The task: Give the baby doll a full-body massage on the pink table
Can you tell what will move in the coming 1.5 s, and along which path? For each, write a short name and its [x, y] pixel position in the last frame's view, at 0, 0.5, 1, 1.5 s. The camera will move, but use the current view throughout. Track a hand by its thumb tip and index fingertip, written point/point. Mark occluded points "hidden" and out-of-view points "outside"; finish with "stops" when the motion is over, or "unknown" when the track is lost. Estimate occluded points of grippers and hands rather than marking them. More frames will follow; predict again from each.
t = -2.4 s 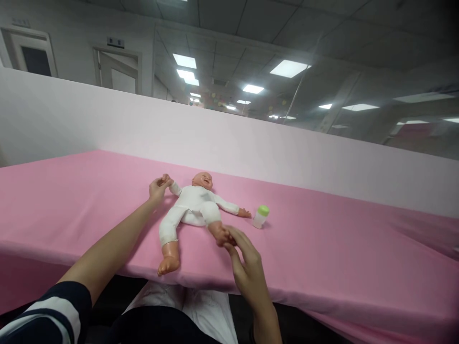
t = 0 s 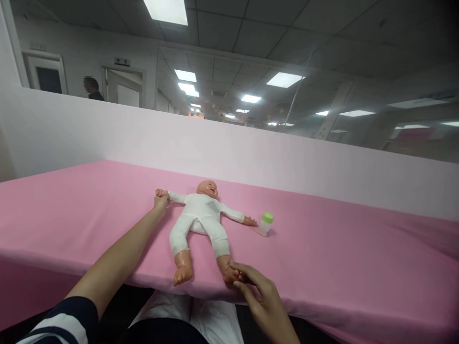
right hand: [237, 277]/[230, 264] [209, 231]/[203, 221] [233, 271]/[227, 258] [221, 243]/[218, 232]

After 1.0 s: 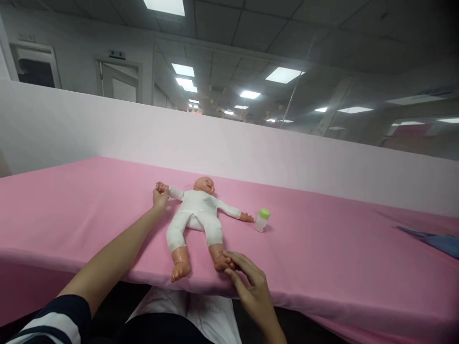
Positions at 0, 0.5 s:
left hand: [170, 187]/[167, 187] [182, 192]/[183, 189]
right hand: [228, 265]/[223, 252] [217, 238]/[213, 227]

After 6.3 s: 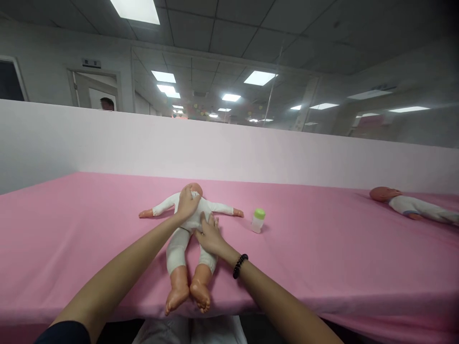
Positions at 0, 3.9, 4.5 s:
left hand: [197, 196]/[195, 185] [194, 219]/[194, 218] [194, 215]/[193, 217]

